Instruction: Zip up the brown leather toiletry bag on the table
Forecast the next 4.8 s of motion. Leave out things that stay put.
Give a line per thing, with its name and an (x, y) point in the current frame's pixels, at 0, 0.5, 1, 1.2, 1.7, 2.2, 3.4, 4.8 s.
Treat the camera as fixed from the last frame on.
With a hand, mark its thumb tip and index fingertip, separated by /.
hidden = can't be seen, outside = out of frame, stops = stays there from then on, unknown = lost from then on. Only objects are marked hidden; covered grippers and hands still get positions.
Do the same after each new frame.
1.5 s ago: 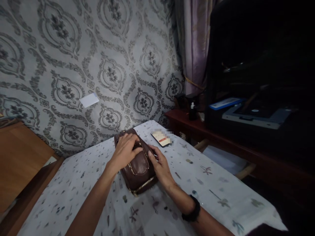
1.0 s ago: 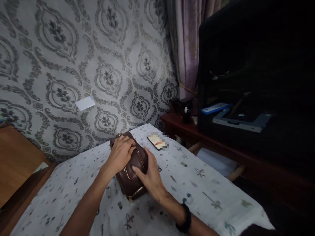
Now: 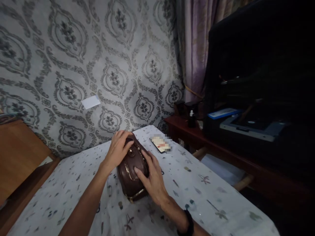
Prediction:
brown leather toiletry bag: (134, 167) (130, 164) (130, 164) (130, 164) (128, 164) (128, 164) (132, 166) (133, 165)
left hand: (132, 140)/(133, 137) (123, 147)/(122, 150) (120, 147)/(120, 151) (120, 147)/(120, 151) (121, 149)/(121, 153) (122, 151)/(121, 155) (123, 149)/(125, 151) (138, 162)/(144, 155)
right hand: (138, 167)/(142, 151) (131, 171)/(128, 159) (134, 171)/(127, 163) (134, 171)/(127, 164) (135, 172)/(125, 164) (134, 172)/(127, 161) (132, 141)/(136, 147) (135, 141)/(138, 147)

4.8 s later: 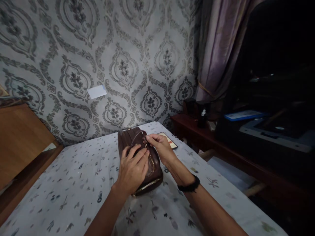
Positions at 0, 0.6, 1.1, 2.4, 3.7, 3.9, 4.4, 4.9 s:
left hand: (146, 158)/(152, 152) (146, 157)/(151, 154) (144, 143)/(144, 140) (145, 144)/(145, 146) (148, 151)/(148, 156) (148, 151)/(147, 155) (149, 154)/(148, 159) (149, 158)/(149, 163)
right hand: (144, 136)/(146, 143) (150, 144)/(150, 139) (149, 159)/(154, 147) (149, 162)/(154, 147) (151, 162)/(154, 147) (150, 164)/(155, 147) (150, 165)/(155, 147) (150, 166)/(155, 147)

